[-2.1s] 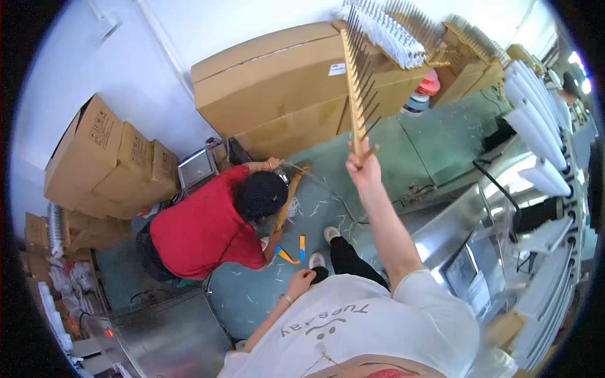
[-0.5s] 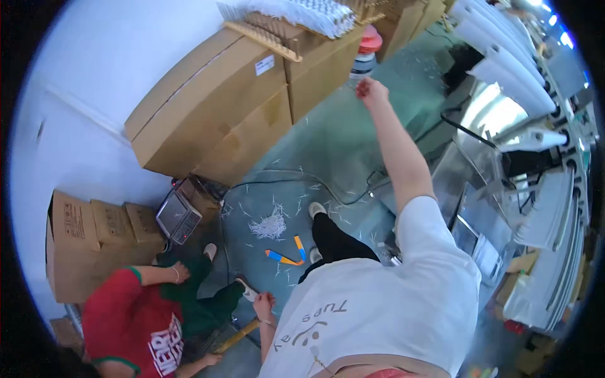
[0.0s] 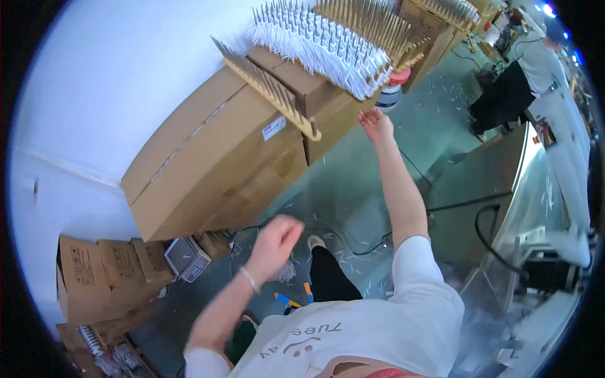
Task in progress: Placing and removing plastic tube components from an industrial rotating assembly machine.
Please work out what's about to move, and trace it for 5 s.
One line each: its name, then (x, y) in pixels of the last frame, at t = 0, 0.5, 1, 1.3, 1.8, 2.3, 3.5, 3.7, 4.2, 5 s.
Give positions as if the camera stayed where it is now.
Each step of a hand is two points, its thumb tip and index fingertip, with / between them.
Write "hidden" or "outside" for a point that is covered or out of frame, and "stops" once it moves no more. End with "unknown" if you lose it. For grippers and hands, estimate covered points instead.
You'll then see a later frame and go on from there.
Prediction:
wooden pin rack loaded with white pieces: (312, 55) (304, 57) (298, 62) (296, 60) (303, 42) (323, 211) outside outside outside outside
left hand: (299, 232)/(299, 230) (337, 55)/(333, 50) (324, 60)/(321, 56) (323, 63)/(325, 62) (343, 61)/(346, 60) (157, 73)/(201, 136) outside outside outside outside
right hand: (378, 109)/(369, 110) (359, 110)/(353, 108) (342, 104)/(335, 109) (335, 98)/(329, 100) (353, 92)/(345, 96) (346, 308)/(342, 304) outside unknown

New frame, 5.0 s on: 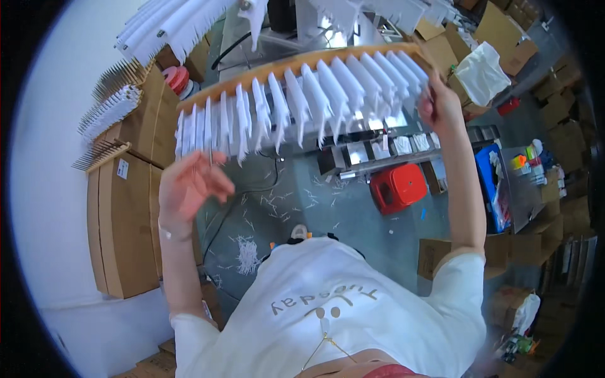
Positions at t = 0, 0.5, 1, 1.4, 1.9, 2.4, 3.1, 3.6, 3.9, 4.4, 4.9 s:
wooden pin rack loaded with white pieces: (302, 93) (285, 54) (283, 59) (291, 60) (300, 64) (282, 64) (288, 72) stops
thin metal rod: (321, 81) (321, 81) (321, 81) (321, 81) (321, 81) (321, 81) (321, 81) (321, 81) (327, 94) (322, 124) (237, 161)
bunch of white plastic pieces: (325, 84) (325, 84) (325, 84) (325, 84) (325, 84) (325, 84) (325, 84) (325, 84) (329, 99) (321, 125) (241, 165)
left hand: (192, 158)/(220, 167) (196, 98)/(219, 99) (205, 94)/(228, 97) (215, 85)/(238, 91) (208, 104)/(239, 116) (178, 96)/(200, 87) (300, 133)/(288, 109) (285, 120)/(275, 105) (283, 128)/(279, 116) (288, 143)/(289, 136) (234, 169)/(232, 160)
right hand: (435, 68)/(431, 93) (404, 22)/(397, 41) (396, 39)/(391, 56) (406, 42)/(398, 57) (415, 50)/(401, 62) (425, 119)/(408, 133) (370, 118)/(373, 102) (356, 96)/(357, 84) (360, 97)/(358, 89) (365, 137)/(364, 130) (329, 209)/(330, 200)

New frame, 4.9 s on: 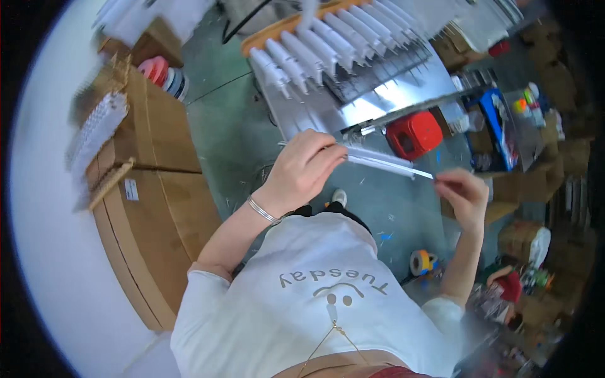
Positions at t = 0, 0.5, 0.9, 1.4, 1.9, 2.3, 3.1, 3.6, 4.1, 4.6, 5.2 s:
thin metal rod: (369, 158) (347, 160) (335, 143) (318, 128) (321, 129) (320, 129) (291, 125) (338, 119) (313, 111) (351, 136) (473, 240)
bunch of white plastic pieces: (378, 163) (365, 180) (347, 170) (327, 146) (327, 147) (324, 145) (285, 122) (343, 164) (300, 134) (351, 138) (471, 237)
left hand: (337, 162)/(341, 153) (301, 125)/(296, 110) (280, 82)/(276, 77) (279, 91)/(277, 87) (274, 77)/(269, 74) (279, 59)/(275, 58) (259, 62)/(269, 55) (326, 123)/(332, 115) (285, 77)/(289, 61) (284, 86)/(291, 76) (343, 129)/(347, 115)
right hand: (440, 186)/(441, 178) (431, 247)/(414, 238) (415, 256)/(401, 244) (405, 236)/(393, 225) (404, 237)/(394, 226) (404, 234)/(394, 223) (381, 195)/(372, 194) (430, 251)/(412, 242) (401, 194)/(392, 195) (421, 211)/(409, 214) (457, 246)/(441, 247)

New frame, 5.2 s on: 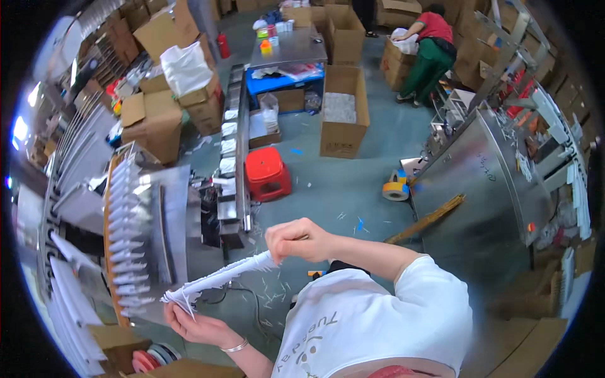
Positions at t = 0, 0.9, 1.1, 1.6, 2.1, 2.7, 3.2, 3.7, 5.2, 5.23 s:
thin metal rod: (232, 270) (345, 125) (317, 121) (295, 122) (290, 86) (292, 78) (290, 85) (301, 68) (289, 31) (288, 32)
bunch of white plastic pieces: (222, 277) (343, 124) (316, 119) (294, 118) (290, 86) (292, 78) (290, 85) (301, 67) (289, 34) (288, 34)
left hand: (172, 310)/(168, 300) (295, 95)/(297, 95) (295, 91)/(295, 90) (287, 81)/(289, 81) (280, 55)/(280, 56) (279, 52)/(278, 54) (266, 56)/(273, 62) (295, 82)/(295, 83) (255, 41)/(255, 40) (255, 41)/(255, 40)
right hand: (276, 252)/(282, 263) (377, 164)/(379, 158) (337, 158)/(339, 150) (300, 68)/(297, 69) (278, 57)/(279, 63) (281, 51)/(279, 57) (277, 58)/(277, 63) (297, 53)/(297, 57) (333, 17)/(330, 21) (333, 18)/(330, 21)

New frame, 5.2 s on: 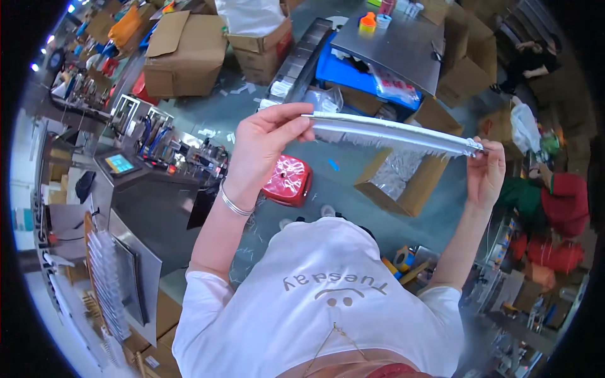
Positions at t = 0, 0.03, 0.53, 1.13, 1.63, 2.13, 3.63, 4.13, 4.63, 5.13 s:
thin metal rod: (397, 128) (395, 127) (397, 119) (409, 104) (422, 119) (418, 129) (334, 94) (139, 158) (64, 155) (50, 170)
bunch of white plastic pieces: (392, 135) (389, 135) (402, 127) (413, 116) (433, 127) (435, 139) (303, 122) (95, 252) (48, 231) (39, 211)
left hand: (300, 116)/(306, 106) (300, 117)/(306, 106) (289, 99)/(294, 86) (305, 48)/(313, 42) (475, 156)/(478, 148) (475, 160)/(475, 154) (223, 110)/(225, 98) (110, 209)/(109, 199) (52, 214)/(52, 200) (42, 222)/(45, 206)
right hand: (495, 152)/(485, 146) (494, 151)/(484, 146) (488, 146)/(480, 142) (490, 150)/(483, 145) (486, 166)/(481, 158) (480, 167)/(477, 159) (466, 113)/(456, 103) (265, 49)/(250, 49) (126, 52)/(119, 51) (79, 104)/(73, 102)

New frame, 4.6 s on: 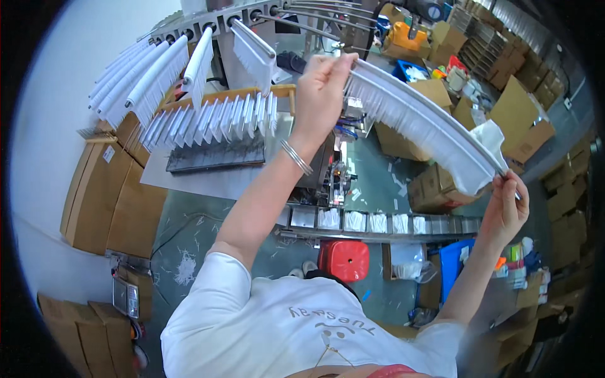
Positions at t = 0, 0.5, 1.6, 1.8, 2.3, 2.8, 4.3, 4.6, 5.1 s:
thin metal rod: (435, 109) (407, 71) (322, 36) (347, 51) (407, 90) (409, 94) (284, 288) (261, 298) (206, 292)
bunch of white plastic pieces: (423, 123) (408, 76) (301, 36) (291, 33) (291, 33) (291, 33) hidden hidden hidden
left hand: (347, 62)/(355, 59) (324, 34)/(327, 36) (311, 104)/(296, 92) (329, 100)/(328, 96) (342, 61)/(330, 63) (348, 67)/(338, 72) (340, 309)/(351, 298) (329, 286)/(338, 277) (234, 264)/(233, 245)
right hand: (512, 187)/(511, 176) (480, 136)/(481, 126) (362, 68)/(363, 58) (392, 85)/(392, 77) (473, 155)/(468, 144) (477, 159)/(467, 152) (348, 317)/(383, 316) (218, 308)/(231, 309) (175, 320)/(187, 315)

